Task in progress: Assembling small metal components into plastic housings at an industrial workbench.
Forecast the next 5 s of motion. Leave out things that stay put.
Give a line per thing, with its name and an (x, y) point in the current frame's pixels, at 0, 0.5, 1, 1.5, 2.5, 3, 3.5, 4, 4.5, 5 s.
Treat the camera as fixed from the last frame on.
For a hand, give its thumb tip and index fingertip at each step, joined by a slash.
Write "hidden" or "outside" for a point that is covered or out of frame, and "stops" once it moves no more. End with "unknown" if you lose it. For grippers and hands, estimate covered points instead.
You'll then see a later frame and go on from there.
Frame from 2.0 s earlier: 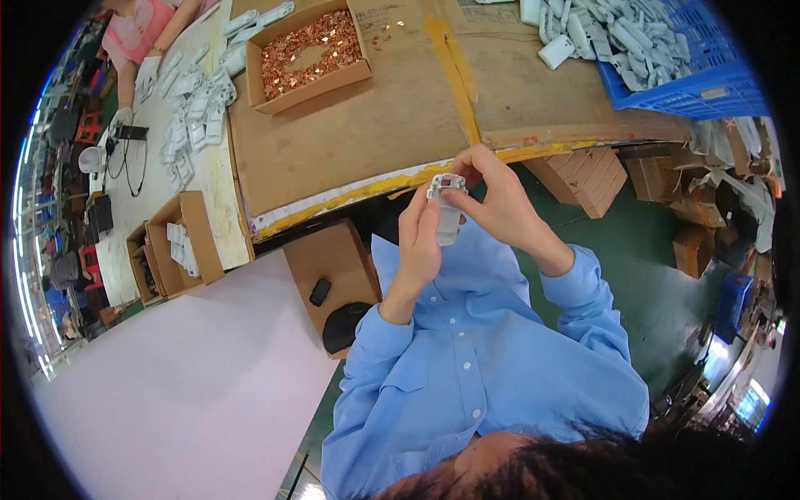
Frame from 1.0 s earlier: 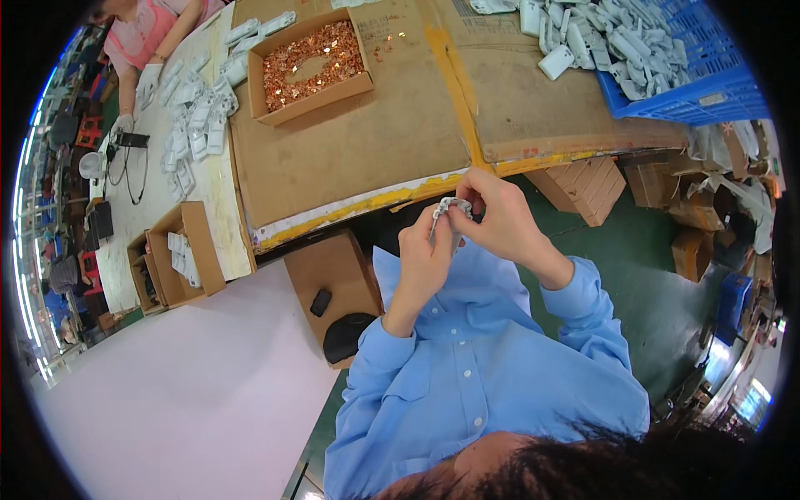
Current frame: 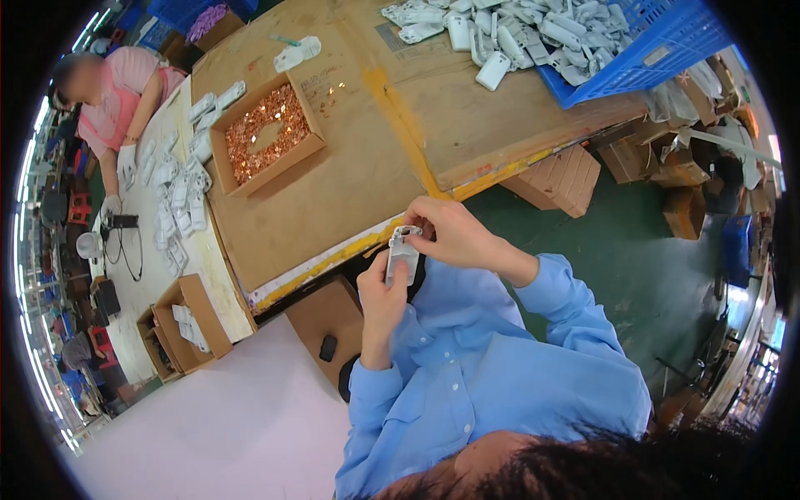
white plastic housing: (404, 254) (209, 244) (184, 213) stops
white plastic housing: (494, 70) (497, 74) (499, 69) (404, 162) (225, 141) (244, 134) (244, 136) (245, 137) (255, 133) (259, 129)
left hand: (403, 259)/(402, 252) (212, 242)/(214, 246) (196, 215)/(178, 221) (368, 208)/(366, 196) (242, 144)/(216, 135) (248, 147)/(235, 136) (246, 148)/(233, 137) (249, 150)/(235, 136) (256, 146)/(248, 133) (261, 142)/(250, 128)
right hand: (412, 241)/(412, 224) (494, 89)/(501, 53) (494, 79)/(498, 53) (426, 161)/(421, 147) (389, 166)/(401, 172) (390, 166)/(400, 170) (385, 167)/(395, 171) (384, 168)/(392, 171) (389, 166)/(398, 170) (391, 165)/(401, 169)

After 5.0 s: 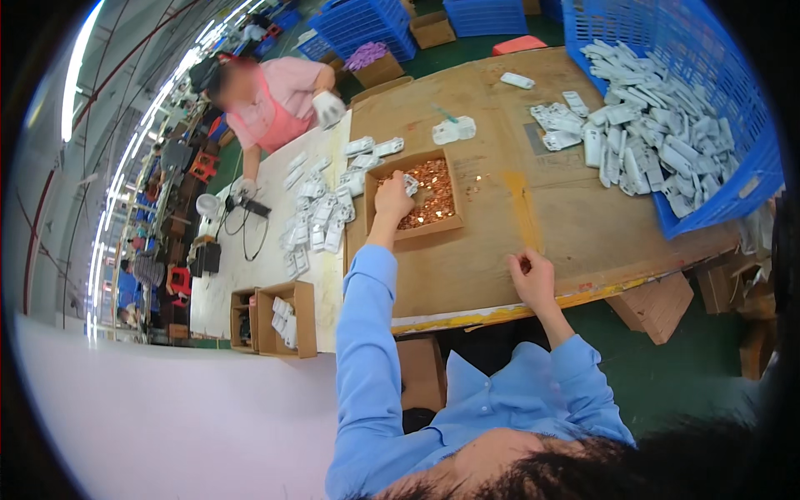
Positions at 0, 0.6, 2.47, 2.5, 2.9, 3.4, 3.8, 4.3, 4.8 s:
white plastic housing: (408, 186) (460, 229) (501, 345) (503, 344) (511, 347) (504, 351) (489, 350) (490, 340) (500, 335)
left hand: (405, 197)/(399, 181) (481, 239)/(469, 228) (508, 346)/(509, 332) (510, 347)/(511, 333) (510, 358)/(516, 333) (504, 359)/(509, 333) (478, 342)/(484, 323) (486, 325)/(484, 310) (502, 320)/(497, 306)
right hand: (510, 258)/(517, 264) (511, 262)/(517, 256) (513, 347)/(513, 342) (513, 347)/(513, 342) (516, 347)/(518, 341) (510, 344)/(524, 329) (499, 345)/(509, 333) (505, 332)/(514, 323) (515, 327)/(519, 318)

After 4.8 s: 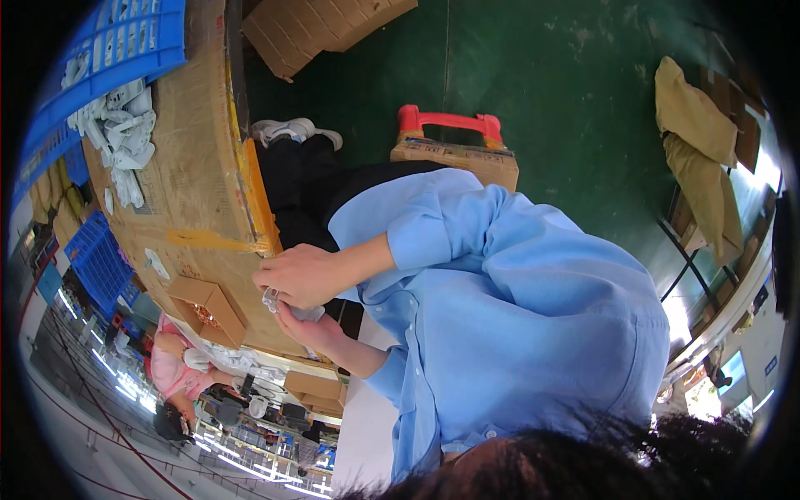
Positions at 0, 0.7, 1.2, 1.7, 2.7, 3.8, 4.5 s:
white plastic housing: (291, 304) (282, 295) (289, 313) (300, 313) (303, 313) (305, 312) (309, 310)
left hand: (275, 304)/(272, 288) (289, 276)/(291, 260) (298, 286)/(300, 269) (307, 288)/(305, 274) (313, 285)/(313, 270) stops
right hand: (278, 297)/(272, 289) (290, 271)/(277, 265) (295, 281)/(292, 273) (306, 280)/(303, 275) (311, 282)/(306, 272) stops

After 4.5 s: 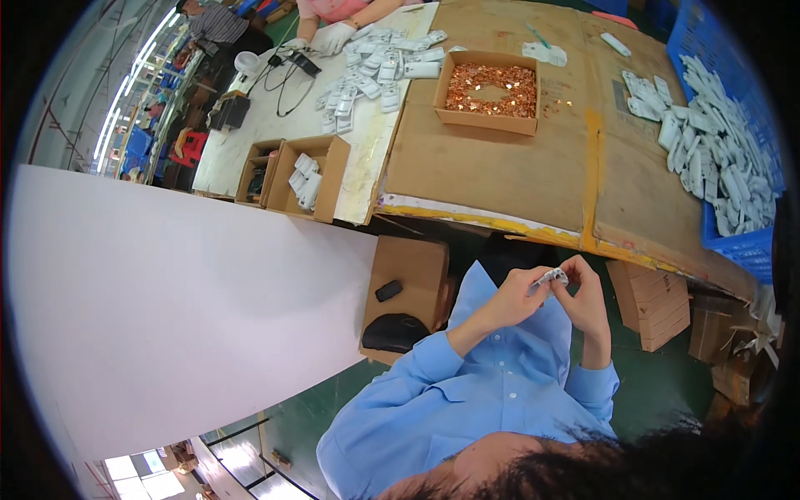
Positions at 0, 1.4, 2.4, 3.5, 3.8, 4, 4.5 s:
white plastic housing: (546, 280) (433, 191) (371, 93) stops
white plastic housing: (669, 130) (669, 130) (669, 130) (663, 122) (643, 123) (558, 156) (472, 195)
left hand: (550, 284)/(558, 277) (435, 194)/(435, 184) (427, 194)/(418, 180) (483, 248)/(483, 235) (491, 241)/(490, 228) (497, 215)/(504, 209) (470, 203)/(468, 195)
right hand: (555, 280)/(561, 275) (595, 189)/(596, 190) (650, 184)/(656, 182) (660, 136)/(669, 120) (640, 136)/(649, 116) (554, 175)/(554, 143) (536, 150)/(536, 163)

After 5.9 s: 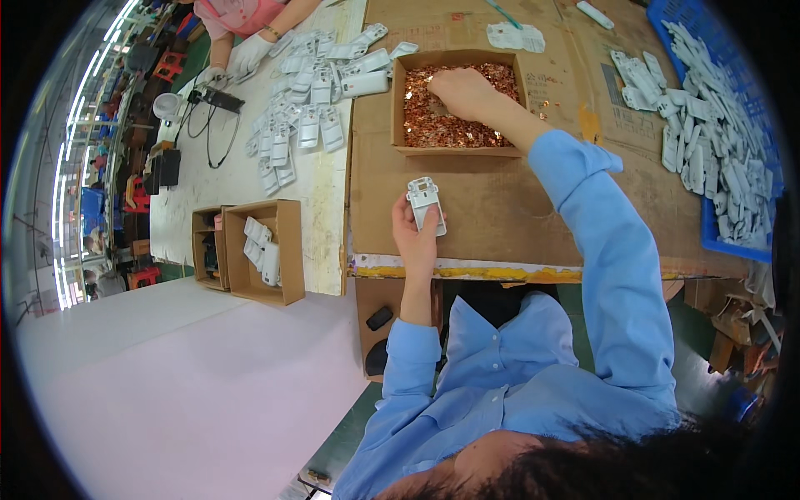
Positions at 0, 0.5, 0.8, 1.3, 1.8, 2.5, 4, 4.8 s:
white plastic housing: (426, 205) (426, 206) (424, 208) (552, 276) (568, 315) (561, 319) (549, 308) (292, 135)
left hand: (433, 207)/(413, 191) (432, 206)/(412, 189) (429, 204)/(418, 189) (544, 260)/(547, 237) (556, 288)/(562, 263) (549, 282)/(560, 273) (544, 285)/(549, 272) (289, 125)/(284, 130)
right hand: (445, 100)/(444, 95) (445, 100)/(443, 99) (456, 133)/(456, 128) (567, 259)/(571, 253) (563, 285)/(568, 280) (563, 283)/(571, 275) (552, 281)/(560, 273) (553, 228)/(556, 225)

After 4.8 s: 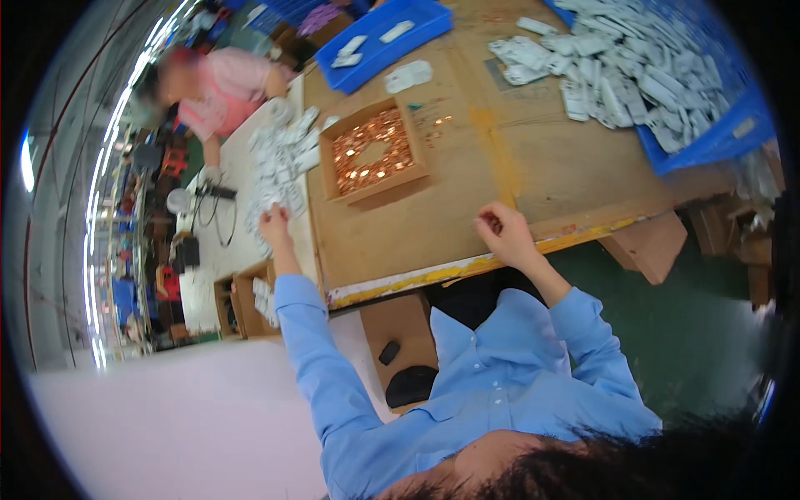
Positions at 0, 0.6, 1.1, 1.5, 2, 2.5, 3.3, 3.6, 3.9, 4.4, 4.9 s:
white plastic housing: (574, 101) (575, 103) (468, 179) (396, 251) (410, 248) (408, 247) (426, 257) (467, 277) (478, 285) stops
left hand: (273, 201)/(271, 205) (381, 231)/(374, 224) (409, 228)/(416, 224) (414, 234)/(417, 227) (415, 237)/(416, 231) (412, 237)/(413, 230) (423, 237)/(430, 232) (474, 261)/(476, 246) (481, 273)/(484, 257) stops
right hand: (478, 222)/(482, 218) (571, 116)/(583, 114) (481, 193)/(487, 190) (414, 261)/(415, 253) (376, 149)/(374, 145) (380, 150)/(380, 146) (447, 243)/(449, 244) (483, 267)/(486, 263) (490, 268)/(490, 264) (490, 267)/(493, 263) (491, 265)/(499, 254)

